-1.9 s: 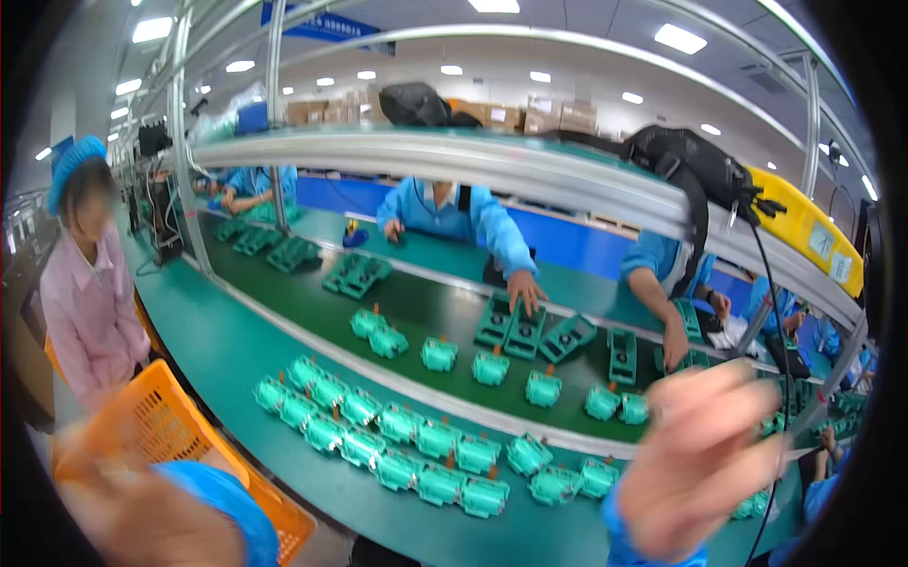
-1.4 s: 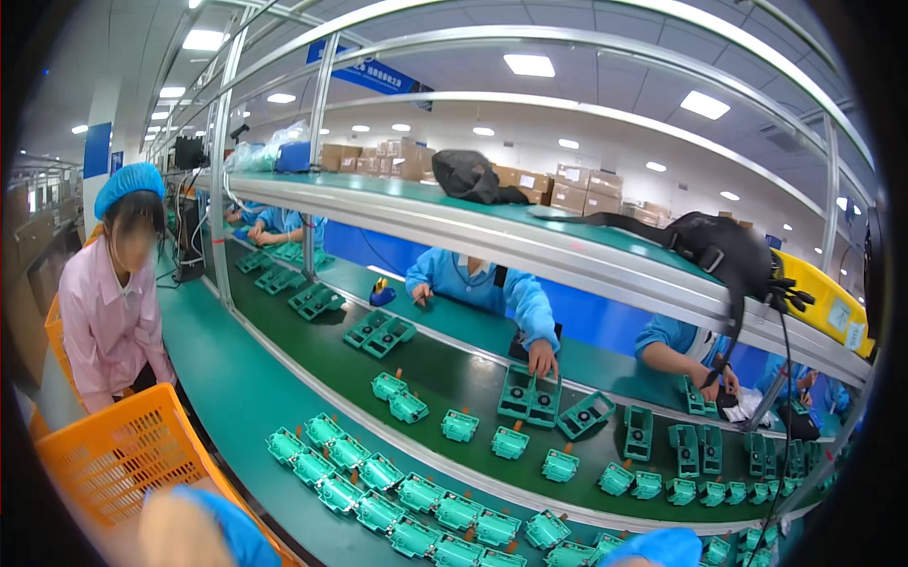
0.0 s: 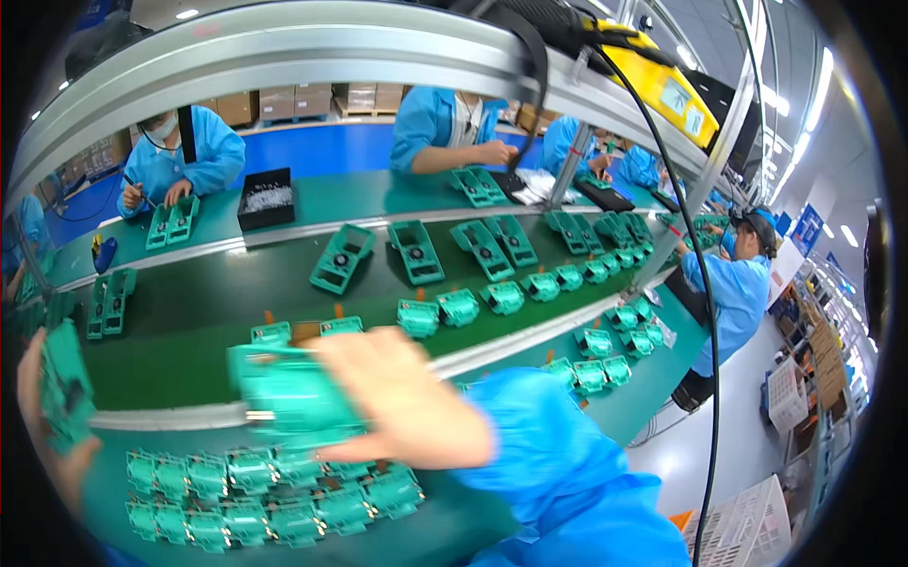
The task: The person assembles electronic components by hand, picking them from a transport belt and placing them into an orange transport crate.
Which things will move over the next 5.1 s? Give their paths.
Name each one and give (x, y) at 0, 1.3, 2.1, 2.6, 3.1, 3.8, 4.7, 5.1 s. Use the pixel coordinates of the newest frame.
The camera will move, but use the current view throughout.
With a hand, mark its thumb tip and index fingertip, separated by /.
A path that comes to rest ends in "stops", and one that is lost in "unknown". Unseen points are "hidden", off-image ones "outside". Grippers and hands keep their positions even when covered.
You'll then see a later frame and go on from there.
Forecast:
green plastic housing: (271, 336) (271, 336) (304, 348) (509, 459) (519, 451) stops
green plastic housing: (340, 329) (340, 329) (666, 347) (654, 370) (669, 364) (669, 364) hidden hidden
green plastic housing: (417, 318) (417, 318) (417, 318) (417, 318) (417, 318) (417, 318) (396, 328) (525, 316)
green plastic housing: (457, 308) (457, 308) (457, 308) (457, 308) (457, 308) (441, 310) (548, 328) (574, 319)
right hand: (327, 448)/(316, 343) (400, 379)/(378, 322) (666, 382)/(667, 336) (653, 391)/(651, 357) (486, 445)/(465, 403) (447, 332)/(431, 290) (559, 347)/(544, 312) (580, 339)/(570, 304)

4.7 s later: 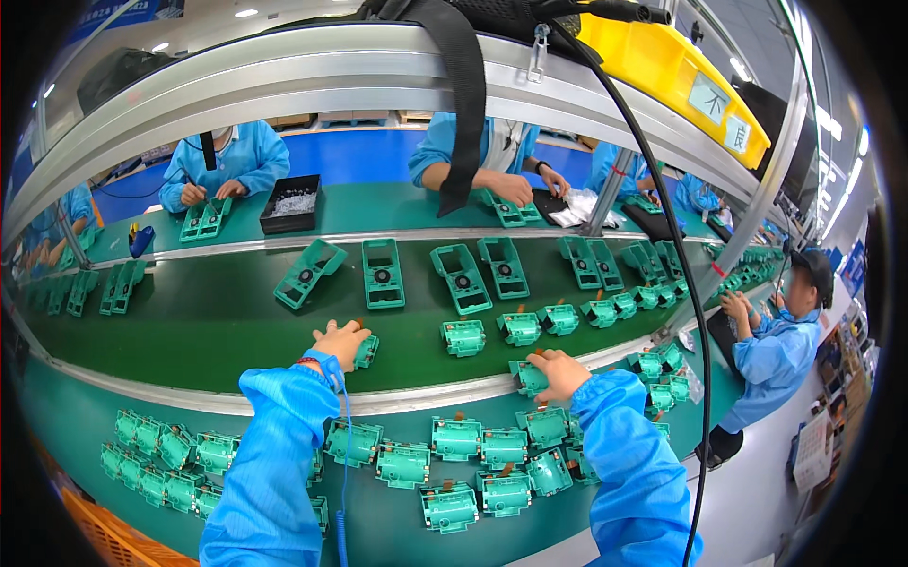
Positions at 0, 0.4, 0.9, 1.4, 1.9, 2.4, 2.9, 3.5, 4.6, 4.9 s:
green plastic housing: (360, 350) (496, 361) (499, 414) (460, 445) hidden hidden hidden hidden hidden hidden
green plastic housing: (531, 376) (570, 369) hidden hidden hidden hidden hidden hidden hidden hidden
green plastic housing: (463, 337) (463, 337) (463, 337) (406, 395) (433, 411) stops
row of five green housings: (213, 500) (213, 500) (213, 500) (213, 500) (213, 500) (213, 500) (235, 510) (246, 518) hidden hidden
left hand: (348, 371)/(365, 335) (479, 391)/(485, 346) (488, 436)/(492, 405) (391, 446)/(382, 416) outside (166, 519)/(150, 472) (195, 517)/(185, 469) (200, 525)/(191, 479) unknown
right hand: (541, 400)/(530, 356) (570, 393)/(566, 351) (502, 365)/(490, 319) (435, 407)/(417, 367) (398, 505)/(368, 456) (302, 544)/(286, 492) (313, 543)/(295, 495) (311, 549)/(302, 499) unknown

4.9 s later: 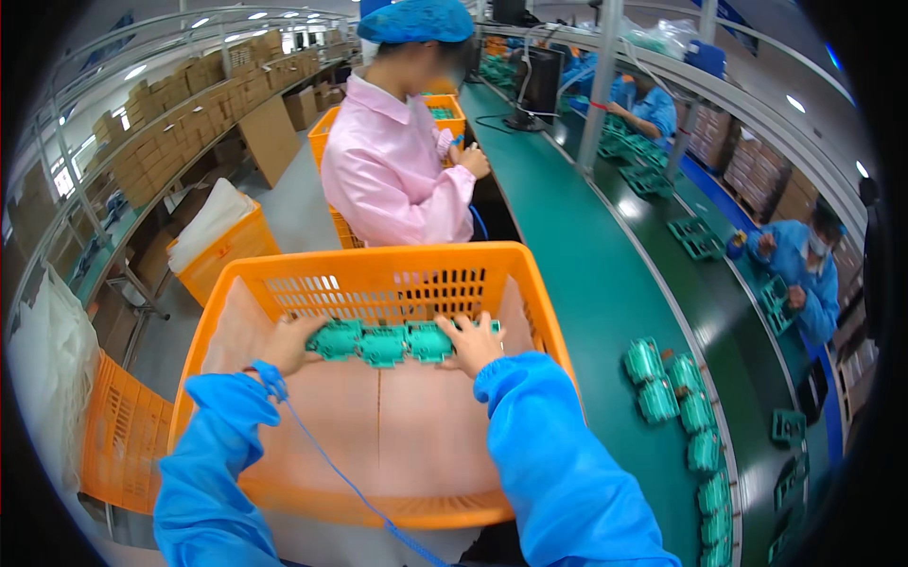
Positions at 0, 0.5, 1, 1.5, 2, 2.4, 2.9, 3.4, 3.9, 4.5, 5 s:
orange plastic crate: (376, 383) (376, 383) (376, 383) (376, 383) (376, 383) (376, 383) (384, 398) (396, 453) (522, 454) stops
row of five green housings: (386, 343) (426, 375) (426, 378) (459, 415) stops
left hand: (330, 360)/(333, 322) (383, 385)/(387, 360) (389, 385)/(392, 358) outside (452, 553)/(449, 553) (431, 549)/(428, 543) (306, 492)/(286, 483) outside/(290, 560) outside/(620, 552) (677, 476)/(716, 464) (668, 495)/(715, 466)
right hand: (447, 369)/(445, 321) (463, 387)/(461, 357) (470, 377)/(464, 353) (486, 366)/(479, 338) outside outside (495, 510)/(530, 496) outside outside (681, 558)/(723, 531) (701, 557)/(741, 520)

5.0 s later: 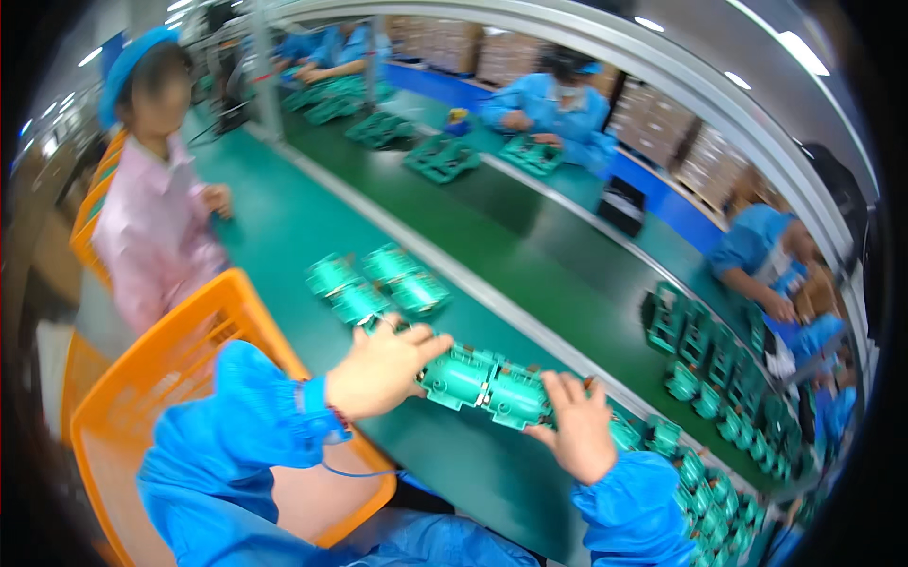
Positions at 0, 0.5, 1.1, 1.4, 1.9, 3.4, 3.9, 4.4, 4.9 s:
row of four green housings: (487, 387) (204, 442) (292, 440) (291, 437) (295, 412) (278, 456) stops
green plastic housing: (620, 440) (620, 440) (620, 440) (620, 440) (620, 440) (617, 468) (572, 482) (569, 468) (544, 485)
left hand: (403, 392)/(437, 341) (190, 471)/(174, 441) (279, 467)/(264, 443) (277, 462)/(260, 442) (174, 372)/(168, 365) (573, 466)/(582, 422) (535, 509)/(524, 435) (533, 516)/(527, 445) (479, 467)/(541, 466)
right hand: (523, 430)/(538, 375) (238, 441)/(215, 410) (315, 438)/(297, 418) (311, 434)/(290, 412) (251, 459)/(253, 455) (610, 512)/(656, 440) (610, 509)/(606, 439) (570, 507)/(580, 476) (532, 540)/(590, 456)

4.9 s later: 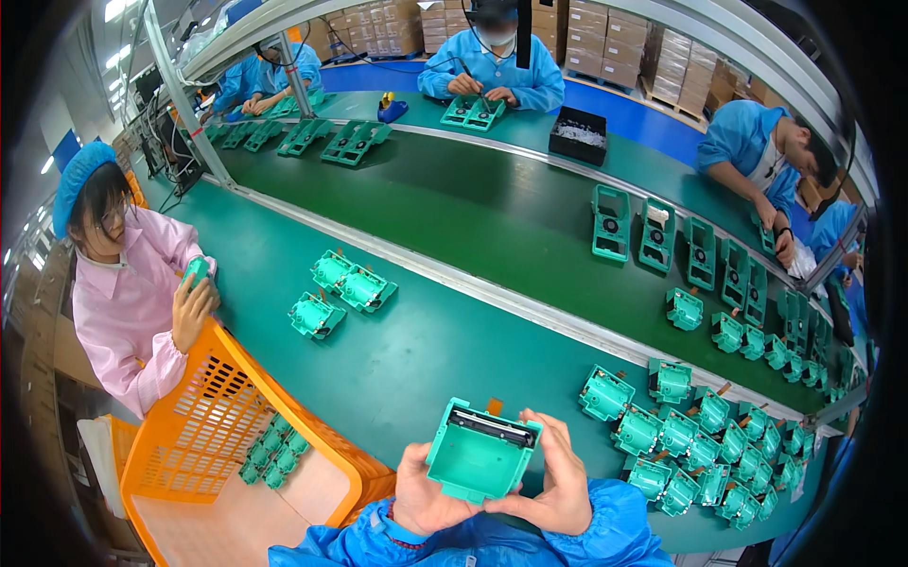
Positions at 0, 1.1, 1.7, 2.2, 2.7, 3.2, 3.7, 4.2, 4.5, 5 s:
green plastic housing: (481, 452) (414, 366) stops
green plastic housing: (606, 394) (547, 443) (531, 458) (468, 386) (463, 379) stops
green plastic housing: (684, 309) (684, 309) (684, 309) (684, 309) (656, 297) (636, 319) (611, 460) (604, 458) (575, 478) (577, 468)
left hand: (420, 439)/(493, 430) (513, 461)/(509, 405) (472, 447)/(527, 435) (477, 411)/(455, 370) (500, 415)/(471, 375) (544, 456)/(537, 419) (549, 500)/(543, 425) (567, 520)/(551, 429) (510, 479)/(556, 452) (558, 512)/(525, 464)
right hand: (482, 513)/(528, 415) (576, 467)/(568, 427) (593, 483)/(593, 470) (616, 477)/(627, 444) (649, 329)/(667, 286) (633, 351)/(651, 297) (626, 494)/(641, 425) (597, 496)/(600, 466) (567, 525)/(632, 450) (599, 511)/(615, 448)

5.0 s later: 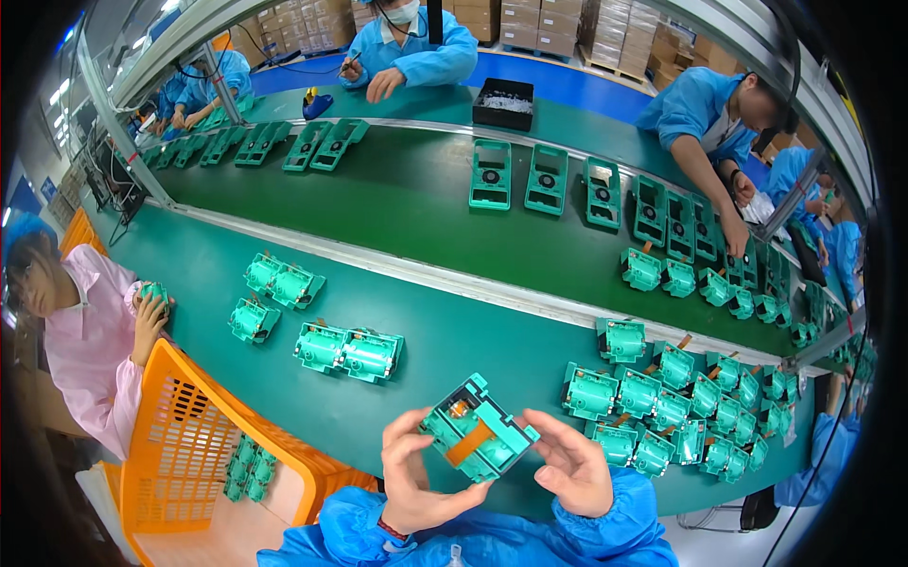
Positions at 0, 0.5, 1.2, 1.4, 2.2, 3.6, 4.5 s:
green plastic housing: (478, 430) (471, 423) (399, 358) stops
green plastic housing: (640, 269) (640, 269) (640, 269) (643, 258) (563, 442) (464, 366) (491, 379)
green plastic housing: (678, 278) (678, 278) (678, 278) (678, 278) (678, 278) (678, 278) (638, 451)
left hand: (485, 480)/(431, 429) (479, 458)/(428, 442) (418, 382)/(386, 349) (454, 398)/(415, 357) (518, 484)/(501, 406) (481, 381)/(451, 345) (532, 483)/(520, 410)
right hand: (523, 476)/(533, 408) (533, 452)/(536, 406) (647, 298)/(663, 246) (627, 299)/(637, 243) (591, 439)/(563, 423) (666, 306)/(682, 257) (623, 473)/(624, 397)

